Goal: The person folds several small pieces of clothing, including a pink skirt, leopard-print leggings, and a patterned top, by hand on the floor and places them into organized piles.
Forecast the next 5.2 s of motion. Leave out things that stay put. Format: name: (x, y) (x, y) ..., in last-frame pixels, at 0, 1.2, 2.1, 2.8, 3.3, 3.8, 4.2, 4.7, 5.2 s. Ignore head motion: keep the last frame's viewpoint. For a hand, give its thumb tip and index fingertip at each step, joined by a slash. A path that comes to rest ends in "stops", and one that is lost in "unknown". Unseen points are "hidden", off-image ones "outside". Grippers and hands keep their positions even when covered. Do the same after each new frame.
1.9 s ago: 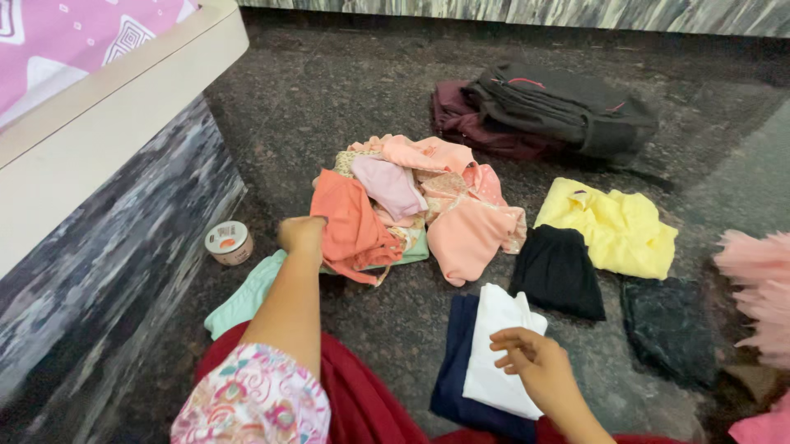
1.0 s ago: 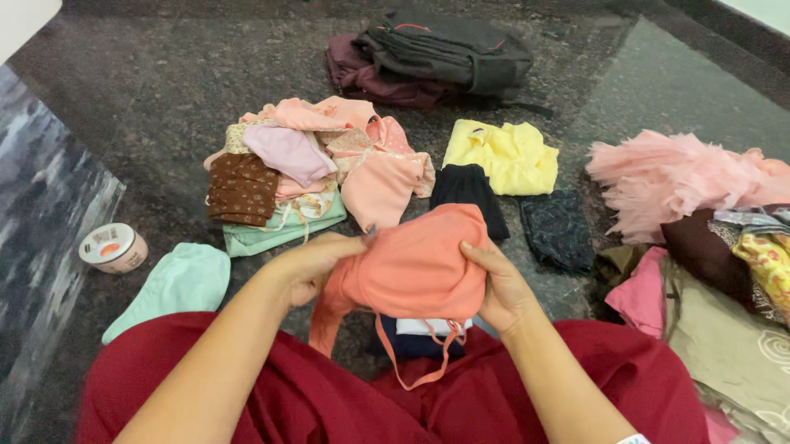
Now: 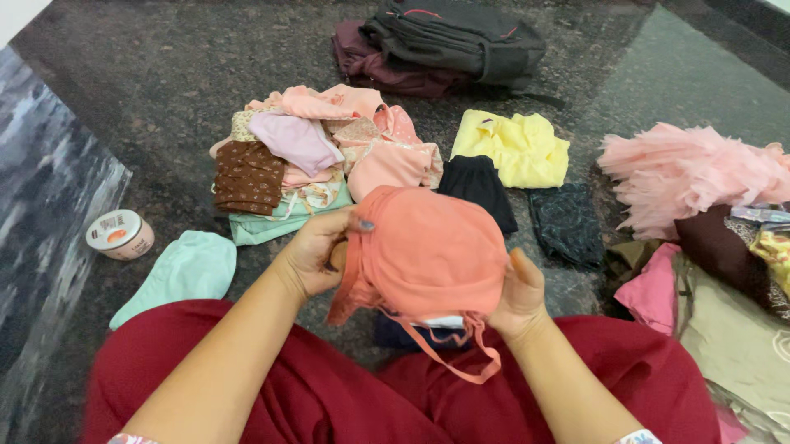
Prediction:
coral orange bra: (430, 253) (437, 254) (451, 239) (416, 249) (445, 251) (437, 259) (399, 214) (451, 232) (442, 276)
left hand: (361, 237)/(387, 210) (379, 215)/(416, 210) (379, 214)/(406, 227) (376, 208)/(407, 212) (398, 234)/(414, 225) (405, 229)/(422, 231) (379, 215)/(389, 203) (400, 225)/(411, 216) (433, 255)/(447, 261)
right hand: (514, 255)/(460, 233) (485, 259)/(461, 233) (501, 222)/(476, 209) (466, 235)/(443, 233) (499, 225)/(473, 213) (485, 226)/(461, 224) (472, 228)/(440, 233) (496, 216)/(468, 211) (479, 225)/(437, 232)

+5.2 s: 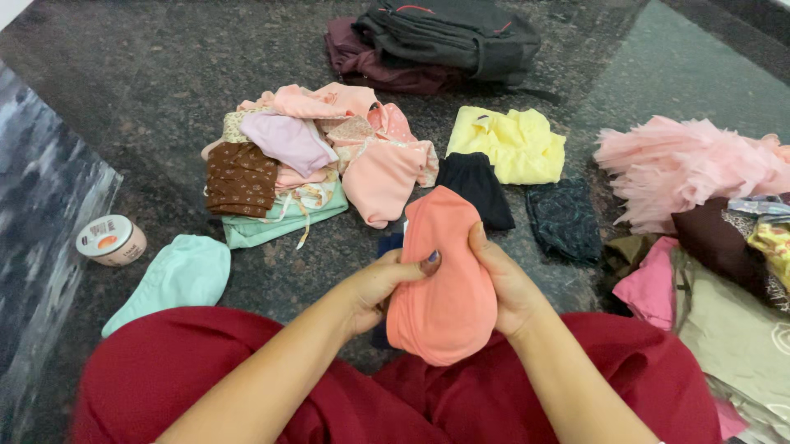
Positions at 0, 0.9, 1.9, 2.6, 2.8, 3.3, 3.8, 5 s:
coral orange bra: (444, 277) (430, 243) (422, 259) (444, 257) (441, 256) (372, 220) (153, 204) (118, 332)
left hand: (436, 257)/(449, 262) (395, 222)/(423, 222) (398, 221)/(408, 216) (417, 249)/(424, 244) (420, 246)/(431, 238) (368, 180)/(370, 171) (129, 211)/(144, 190) (216, 228)/(198, 210)
right hand: (481, 226)/(438, 233) (472, 230)/(443, 223) (487, 222)/(484, 230) (482, 228)/(453, 220) (486, 225)/(456, 222) (429, 206)/(413, 189) (209, 176)/(194, 180) (272, 259)/(266, 245)

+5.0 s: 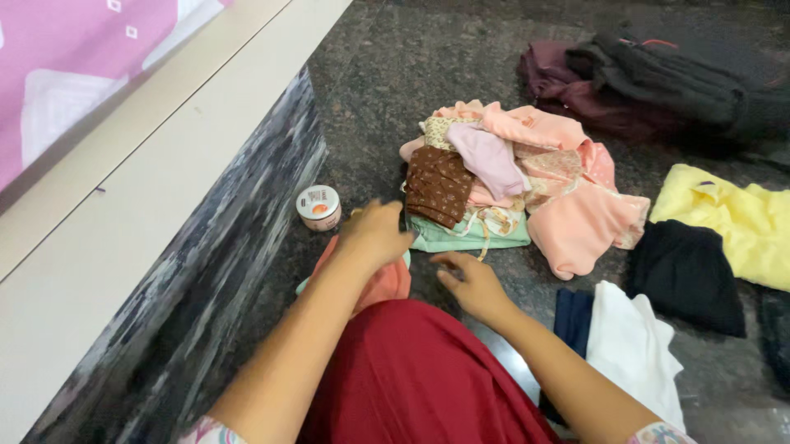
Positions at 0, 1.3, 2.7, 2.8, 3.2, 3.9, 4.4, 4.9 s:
brown patterned garment: (437, 185) (479, 277) (321, 286) stops
lilac underwear: (488, 159) (488, 159) (468, 146) (484, 138) (523, 156) (513, 266) (406, 211) (339, 252)
left hand: (415, 236)/(400, 212) (503, 253)/(493, 242) (427, 151)/(417, 145) (426, 147)/(421, 141) (471, 163)/(442, 144) (504, 235)/(511, 202) (353, 150)/(352, 155) (352, 142)/(344, 136)
right hand: (441, 276)/(437, 260) (530, 236)/(493, 240) (469, 185)/(474, 159) (477, 171)/(492, 153) (553, 155)/(559, 146) (561, 232)/(515, 237) (399, 204)/(398, 181) (375, 287)/(358, 273)

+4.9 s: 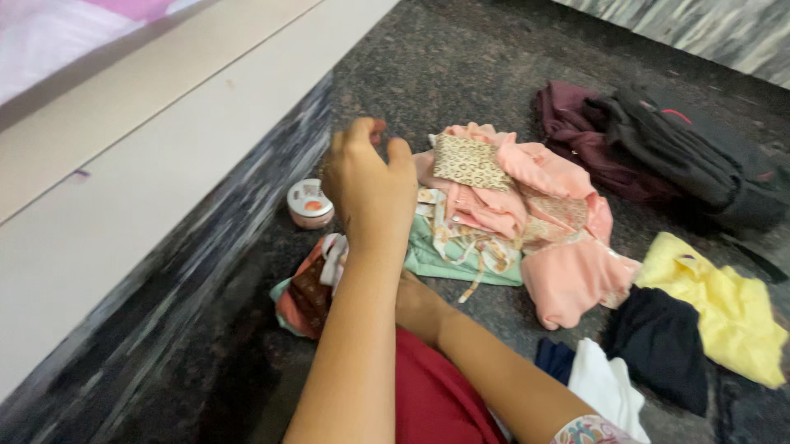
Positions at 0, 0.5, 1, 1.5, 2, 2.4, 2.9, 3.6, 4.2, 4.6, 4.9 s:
lilac underwear: (334, 259) (357, 273) stops
peach top with white embroidery: (574, 276) (574, 276) (578, 267) (583, 322) (655, 425) (679, 439) (607, 408) (587, 397) (576, 390) (733, 436) outside
left hand: (388, 139)/(378, 129) (507, 187)/(512, 189) (531, 242)/(533, 255) (548, 248)/(550, 249) (651, 405)/(677, 352) (596, 368)/(598, 336) (517, 343)/(501, 313) (525, 333)/(524, 312) (533, 358)/(516, 378) (677, 386)/(689, 389) outside
right hand: (369, 306)/(352, 286) (498, 330)/(497, 283) (540, 292)/(605, 288) (607, 337)/(608, 300) outside/(661, 422) outside/(744, 414) outside outside/(636, 438) outside outside outside

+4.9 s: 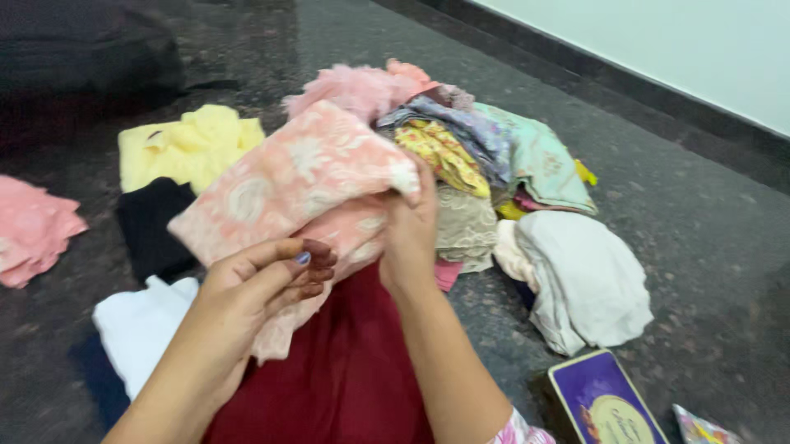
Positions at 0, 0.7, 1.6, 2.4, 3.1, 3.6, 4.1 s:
peach top with white embroidery: (309, 197) (640, 290) hidden hidden hidden hidden hidden
left hand: (292, 256)/(317, 247) (521, 286)/(520, 269) outside outside (16, 361)/(9, 371) (3, 371)/(28, 351) outside
right hand: (382, 197)/(394, 151) (542, 287)/(563, 247) (92, 366)/(59, 352) (64, 350)/(40, 329) (37, 396)/(32, 367) (69, 356)/(74, 339) outside

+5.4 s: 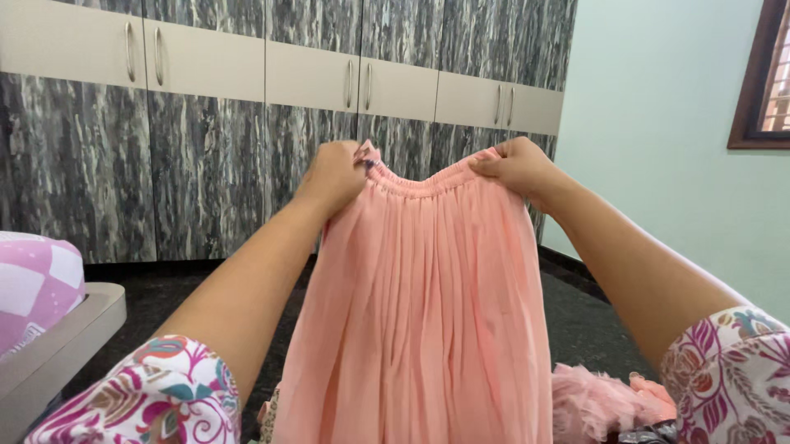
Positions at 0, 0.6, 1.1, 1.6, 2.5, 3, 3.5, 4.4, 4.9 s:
pink pleated skirt: (420, 308) (381, 324) (377, 297) (382, 320) (404, 403) (392, 425) (390, 405) outside outside
left hand: (359, 162)/(357, 162) (406, 113)/(411, 146) (358, 306)/(355, 276) (341, 275)/(361, 280) (366, 324)/(374, 321) (357, 318)/(359, 320) (328, 391)/(336, 383) outside outside/(384, 427)
right hand: (470, 165)/(475, 174) (406, 113)/(405, 136) (419, 117)/(411, 95) (440, 224)/(416, 214) (433, 317)/(424, 310) (427, 318)/(417, 315) (443, 390)/(429, 380) outside outside

